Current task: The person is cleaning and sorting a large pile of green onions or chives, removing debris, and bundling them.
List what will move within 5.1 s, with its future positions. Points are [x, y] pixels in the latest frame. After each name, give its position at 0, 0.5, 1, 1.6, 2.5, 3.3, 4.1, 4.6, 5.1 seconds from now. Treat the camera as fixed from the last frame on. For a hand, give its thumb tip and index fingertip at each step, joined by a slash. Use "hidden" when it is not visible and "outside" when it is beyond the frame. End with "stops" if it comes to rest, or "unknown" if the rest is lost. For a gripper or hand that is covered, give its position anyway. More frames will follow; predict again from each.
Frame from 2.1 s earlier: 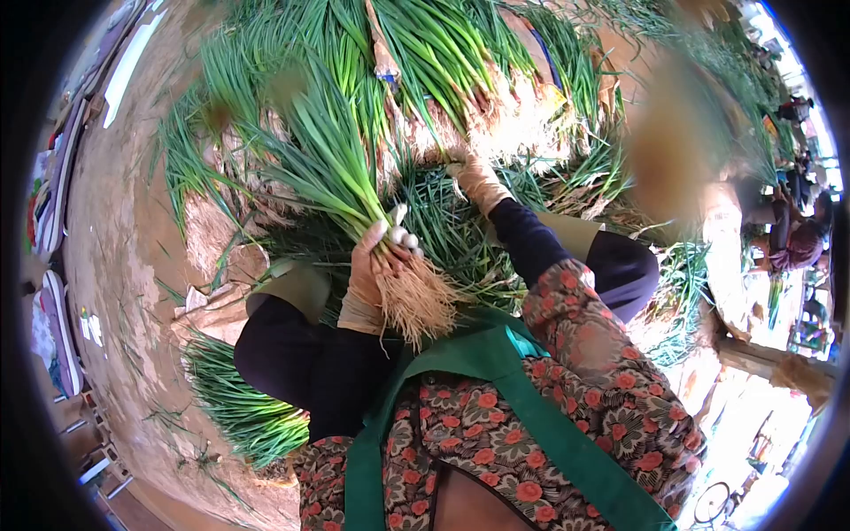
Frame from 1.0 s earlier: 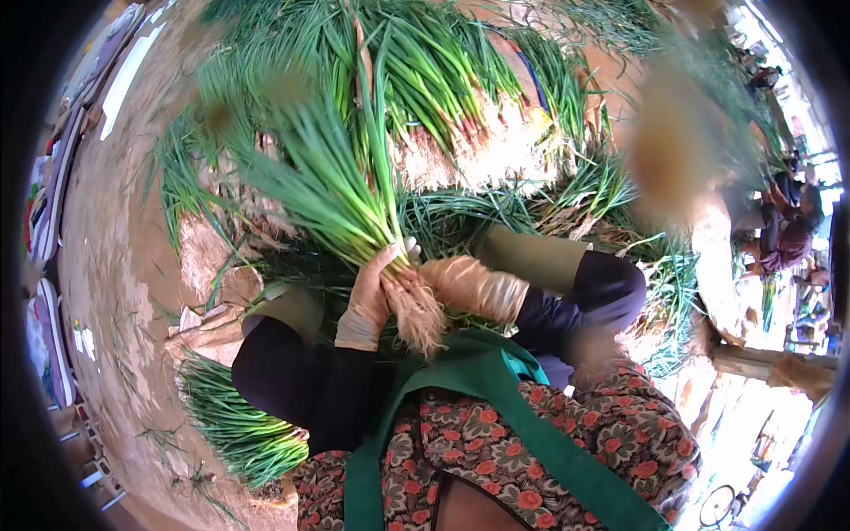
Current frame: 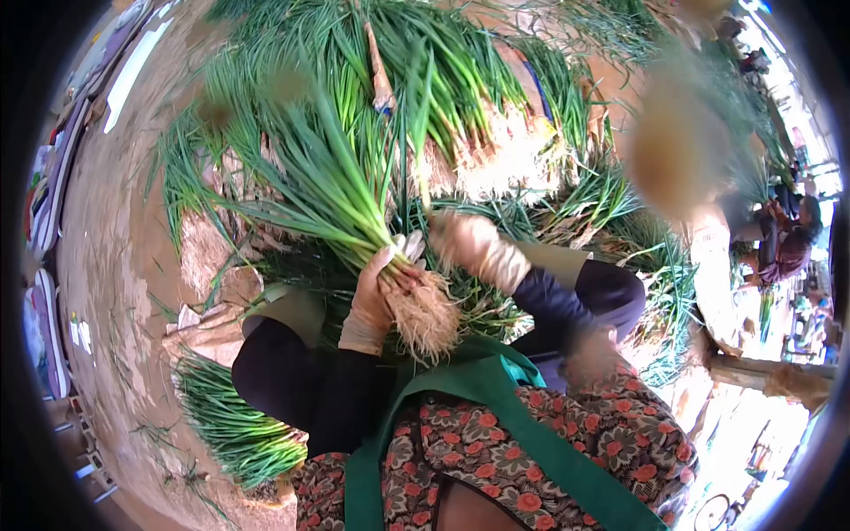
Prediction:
thick bunch of green onions: [356, 219] [357, 218] [372, 221] [375, 223] [369, 230] [365, 222] [372, 231] [381, 231] [384, 233]
left hand: [383, 250]/[402, 242] [375, 253]/[394, 241] [398, 249]/[417, 253] [397, 257]/[418, 268] [383, 264]/[408, 247] [382, 251]/[405, 240] [407, 258]/[424, 269] [407, 262]/[425, 267] [398, 264]/[423, 274]
right hand: [433, 237]/[433, 223] [454, 148]/[465, 139] [433, 269]/[432, 253] [405, 216]/[414, 206] [422, 209]/[415, 218] [451, 168]/[462, 166] [419, 214]/[416, 219] [443, 226]/[430, 228] [426, 181]/[427, 203]

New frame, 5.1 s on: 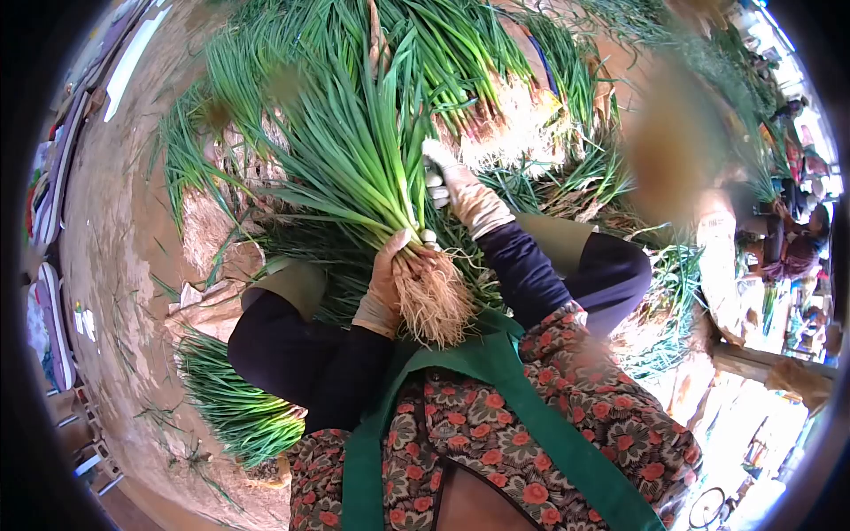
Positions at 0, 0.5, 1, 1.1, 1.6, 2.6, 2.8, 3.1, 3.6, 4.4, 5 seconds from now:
thick bunch of green onions: [385, 196] [375, 196] [375, 195] [376, 193] [390, 202] [371, 180] [371, 181] [362, 185] [364, 190] [365, 193] [340, 181]
left hand: [400, 228]/[425, 238] [382, 228]/[417, 210] [390, 234]/[414, 253] [387, 230]/[417, 248] [422, 255]/[429, 247] [388, 214]/[414, 218] [393, 217]/[422, 227] [380, 219]/[410, 226] [376, 227]/[404, 214] [369, 231]/[394, 221] [367, 215]/[394, 212]
right hand: [428, 144]/[429, 167] [458, 287]/[455, 277] [405, 210]/[415, 205] [409, 221]/[421, 218] [465, 255]/[479, 254] [444, 252]/[427, 247] [407, 172]/[401, 182] [442, 173]/[427, 181] [426, 175]/[421, 177] [405, 180]/[394, 191] [418, 218]/[401, 203]

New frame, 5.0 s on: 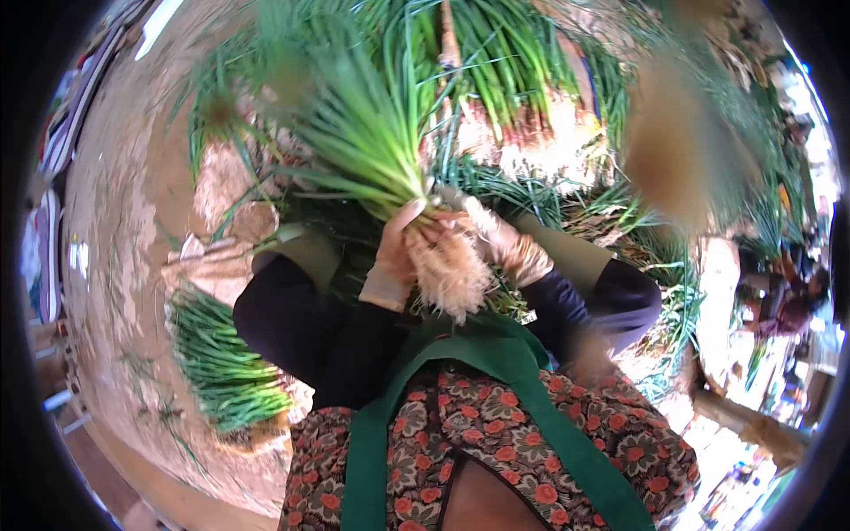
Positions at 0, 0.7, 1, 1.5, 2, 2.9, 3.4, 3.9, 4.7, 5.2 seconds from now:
thick bunch of green onions: [385, 162] [160, 310] [112, 373] [227, 340] [230, 356] stops
bunch of green onions: hidden hidden hidden hidden [481, 117] [451, 193] [459, 201] [456, 196] [448, 158] [449, 166]
left hand: [413, 202]/[439, 204] [184, 332]/[209, 294] [129, 347]/[134, 321] [257, 334]/[264, 329] [171, 330]/[164, 310] [445, 229]/[454, 251] [453, 232]/[457, 259] [437, 230]/[450, 261] [464, 202]/[460, 199] [462, 210]/[459, 208]
right hand: [463, 215]/[445, 197] [265, 263]/[249, 226] [274, 168]/[274, 176] [504, 217]/[505, 208] [479, 168]/[476, 166] [464, 194]/[450, 204] [459, 218]/[455, 238] [435, 243]/[434, 241] [458, 190]/[458, 188] [478, 225]/[472, 224]

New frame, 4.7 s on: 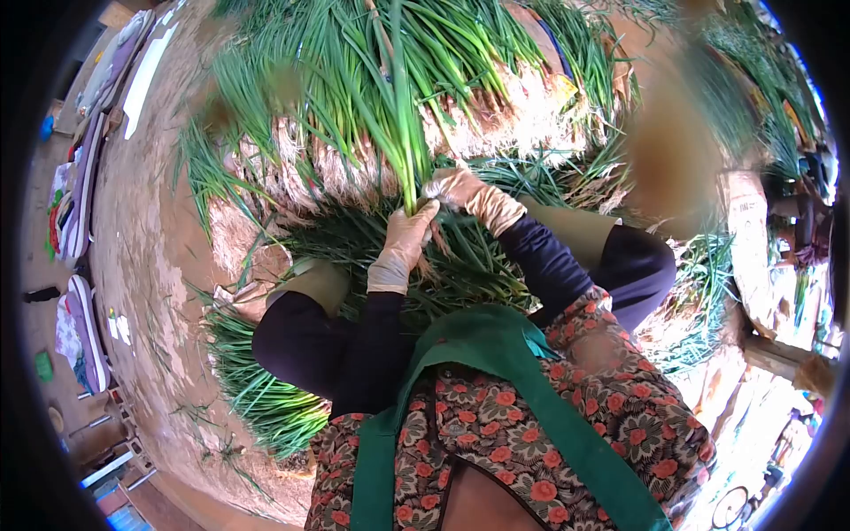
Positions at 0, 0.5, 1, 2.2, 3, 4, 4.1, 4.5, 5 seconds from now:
bunch of green onions: [405, 166] [407, 174] [374, 170] [394, 191] [325, 195] [400, 199] [400, 199] [407, 197] [313, 158]
left hand: [432, 204]/[429, 202] [431, 213]/[429, 210] [390, 200]/[403, 192] [439, 224]/[435, 223] [351, 233]/[370, 227] [440, 229]/[437, 229] [436, 227]/[440, 226] [430, 227]/[449, 216] [333, 192]/[367, 163]
right hand: [427, 192]/[429, 190] [457, 221]/[451, 221] [449, 162]/[450, 162] [420, 195]/[424, 215] [455, 200]/[454, 185] [452, 191]/[444, 200] [459, 182]/[448, 194] [434, 180]/[431, 192] [497, 83]/[500, 76]

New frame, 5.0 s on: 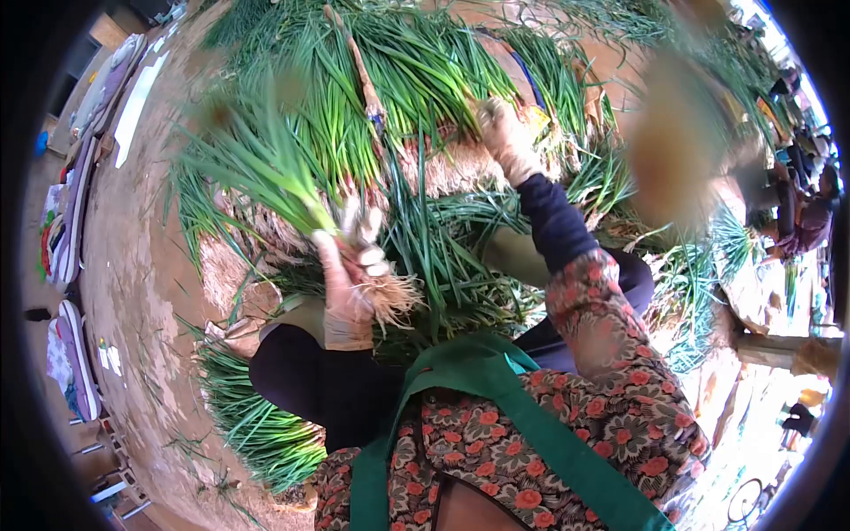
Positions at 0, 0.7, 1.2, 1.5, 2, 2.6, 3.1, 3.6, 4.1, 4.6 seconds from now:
bunch of green onions: [303, 202] [369, 231] [364, 245] [349, 252] [364, 240] [336, 231] [374, 233] [366, 258] [372, 258] [363, 249]
left hand: [322, 233]/[352, 205] [419, 254]/[421, 252] [413, 272]/[411, 262] [387, 271]/[387, 255] [409, 266]/[413, 265] [358, 246]/[374, 236] [413, 253]/[419, 257] [408, 278]/[413, 275] [412, 282]/[421, 274] [403, 267]/[412, 257]
right hand: [471, 121]/[474, 114] [411, 223]/[409, 227] [420, 210]/[415, 213] [433, 295]/[435, 292] [407, 222]/[408, 220] [462, 131]/[463, 128] [435, 282]/[433, 274] [438, 222]/[429, 229] [424, 267]/[424, 260] [443, 241]/[443, 233]

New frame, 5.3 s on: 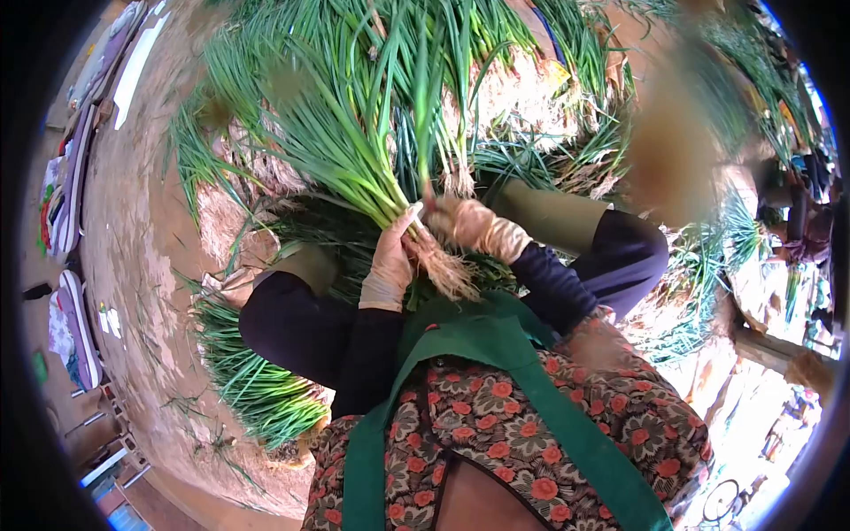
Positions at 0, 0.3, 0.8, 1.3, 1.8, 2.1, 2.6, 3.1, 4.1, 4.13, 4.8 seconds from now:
bunch of green onions: [372, 190] [384, 190] [388, 188] [356, 182] [379, 183] [377, 188] [350, 178] [369, 181] [363, 192] [364, 194] [364, 216]
left hand: [409, 211]/[420, 206] [423, 217]/[429, 213] [427, 222]/[432, 213] [376, 208]/[394, 197] [422, 209]/[428, 201] [413, 210]/[423, 210] [370, 203]/[399, 196] [405, 202]/[418, 203] [396, 221]/[420, 219] [394, 222]/[419, 219] [401, 225]/[407, 224]
right hand: [434, 217]/[430, 209] [431, 190]/[423, 202] [435, 163]/[434, 173] [450, 205]/[449, 196] [438, 163]/[443, 156] [463, 179]/[454, 191] [459, 245]/[459, 241] [438, 200]/[438, 191] [387, 204]/[400, 188] [389, 201]/[400, 187] [184, 252]/[176, 241]

